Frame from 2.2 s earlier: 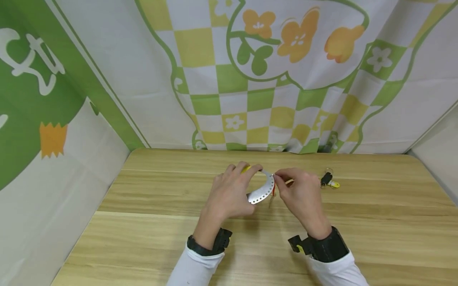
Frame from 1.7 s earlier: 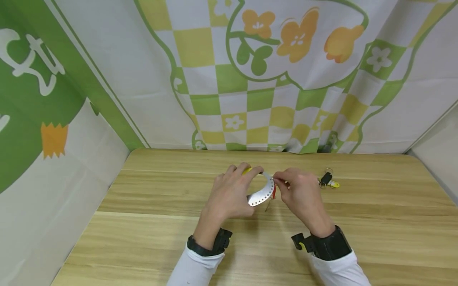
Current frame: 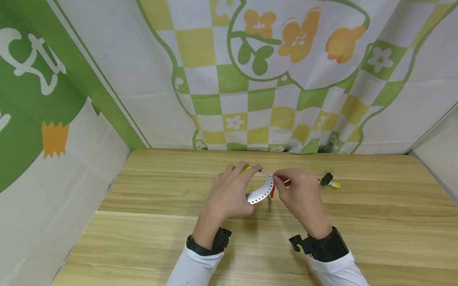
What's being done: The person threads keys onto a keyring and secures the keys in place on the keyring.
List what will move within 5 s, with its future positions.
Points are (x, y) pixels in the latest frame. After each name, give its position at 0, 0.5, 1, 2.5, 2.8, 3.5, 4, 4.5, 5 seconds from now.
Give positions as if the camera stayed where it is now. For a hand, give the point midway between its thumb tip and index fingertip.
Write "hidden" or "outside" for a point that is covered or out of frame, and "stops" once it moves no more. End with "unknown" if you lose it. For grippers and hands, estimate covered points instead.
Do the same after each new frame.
key with red tag: (272, 194) (273, 193) (273, 194) (273, 192) (271, 192) (272, 195) (270, 194) (270, 193) (266, 177)
right hand: (267, 176) (268, 175) (268, 177) (267, 176) (267, 174) (268, 176) (266, 175) (271, 172) (285, 170)

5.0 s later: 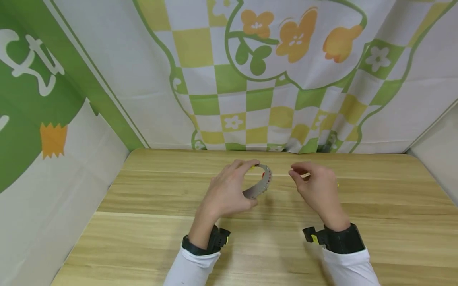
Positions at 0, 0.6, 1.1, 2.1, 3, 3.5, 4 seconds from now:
key with blue tag: hidden (311, 195) (310, 194) (296, 190) (280, 187) (278, 189) (274, 194)
right hand: (283, 169) (305, 189) (308, 199) (293, 175) (277, 172) (275, 175) (270, 182)

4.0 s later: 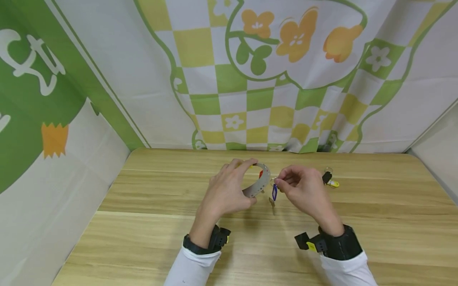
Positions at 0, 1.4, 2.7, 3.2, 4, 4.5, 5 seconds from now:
right hand: (270, 181) (270, 182) (267, 178) stops

